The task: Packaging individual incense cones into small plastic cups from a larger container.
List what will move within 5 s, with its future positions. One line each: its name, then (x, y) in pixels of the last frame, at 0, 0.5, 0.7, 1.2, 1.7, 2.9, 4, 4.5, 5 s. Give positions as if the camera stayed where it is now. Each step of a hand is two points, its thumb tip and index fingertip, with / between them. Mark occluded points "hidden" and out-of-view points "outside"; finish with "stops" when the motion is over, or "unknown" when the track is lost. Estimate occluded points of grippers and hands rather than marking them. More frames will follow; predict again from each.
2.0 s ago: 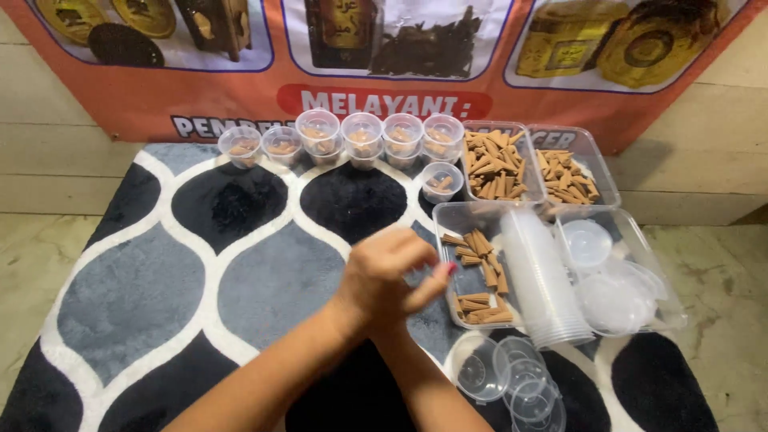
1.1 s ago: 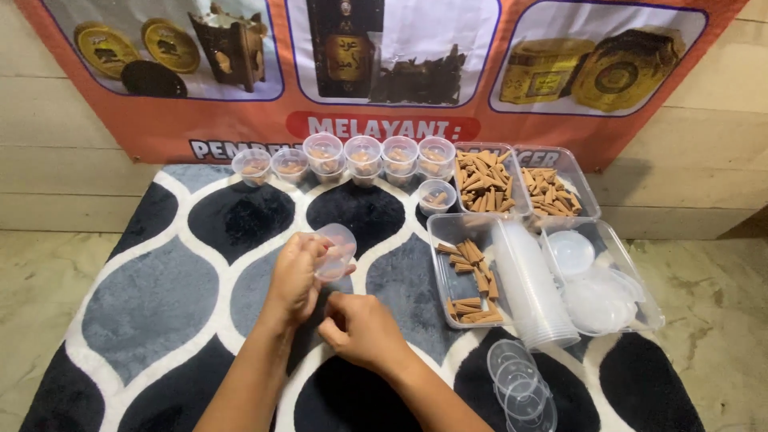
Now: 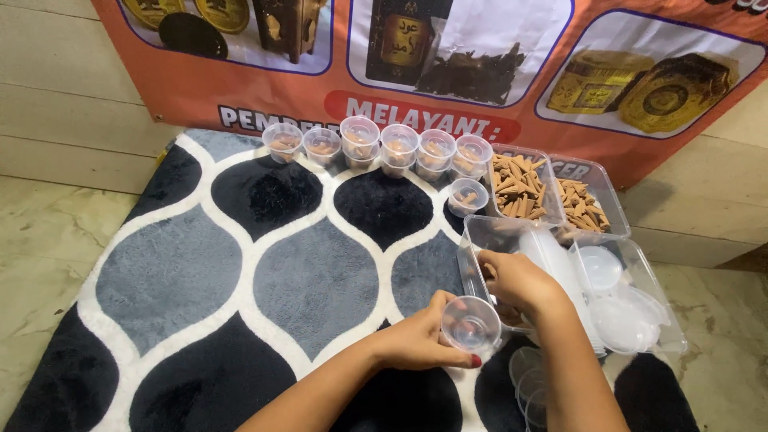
small clear plastic cup: (470, 325) (427, 270) (424, 265) (440, 305) stops
brown incense cone: hidden hidden hidden (497, 274) hidden (431, 310) stops
brown incense cone: hidden hidden hidden hidden hidden (480, 286) (435, 292) (421, 306) (427, 302)
left hand: (479, 368)/(464, 318) (435, 299)/(416, 263) (431, 294)/(411, 260) (427, 335)/(434, 288) (429, 340)/(434, 302) stops
right hand: (489, 290)/(476, 272) (502, 289)/(493, 304) (501, 295)/(490, 304) (503, 276)/(495, 278) (435, 308)/(432, 303) (492, 288)/(481, 289) (451, 295)/(457, 304) (436, 326)/(442, 309) (458, 292)/(451, 293)

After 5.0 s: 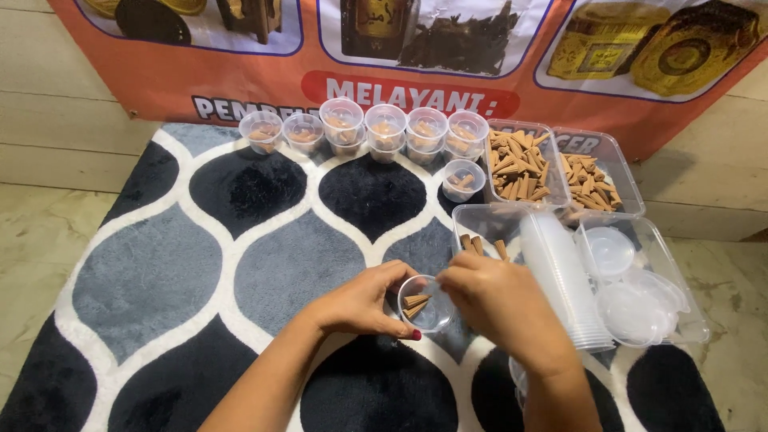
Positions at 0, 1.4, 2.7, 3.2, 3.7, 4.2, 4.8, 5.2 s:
brown incense cone: hidden hidden hidden (481, 253) (416, 300) stops
right hand: (447, 287)/(441, 288) (434, 305)/(441, 314) (487, 279)/(475, 278) (493, 276)/(487, 272) (435, 313)/(445, 323) (434, 310)/(436, 311) (492, 266)/(476, 254) (494, 265)/(484, 264)

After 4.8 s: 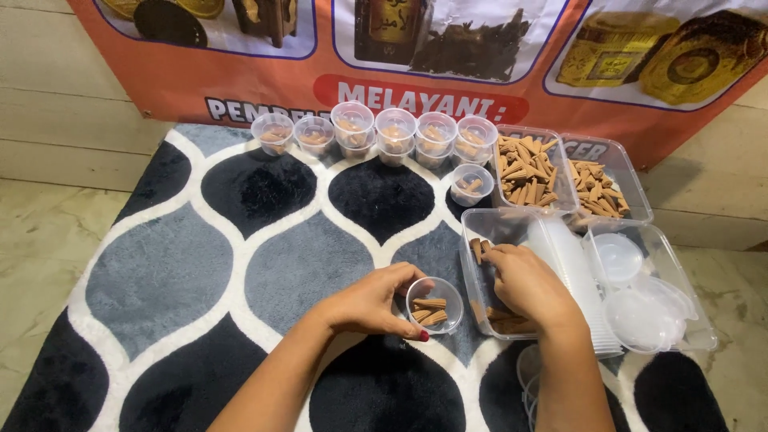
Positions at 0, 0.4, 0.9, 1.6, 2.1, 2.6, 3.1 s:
small clear plastic cup: (434, 306) (435, 306) (430, 305) (435, 307) (424, 300) (383, 253) (378, 244)
clear round plastic lid: (550, 404) (550, 404) (550, 404) (550, 404) (583, 422) (384, 236) (374, 236)
brown incense cone: (486, 248) (486, 247) (425, 309) (435, 310) (424, 302) hidden hidden
left hand: (423, 340)/(426, 290) (423, 341)/(428, 291) (423, 338)/(429, 294) (425, 339)/(428, 300) (416, 331)/(418, 293) (383, 286)/(380, 239) (387, 269)/(372, 228)
right hand: (500, 270)/(483, 257) (503, 268)/(492, 267) (445, 323)/(457, 333) outside/(581, 427) outside/(584, 429) (384, 269)/(389, 239) (372, 269)/(386, 246)

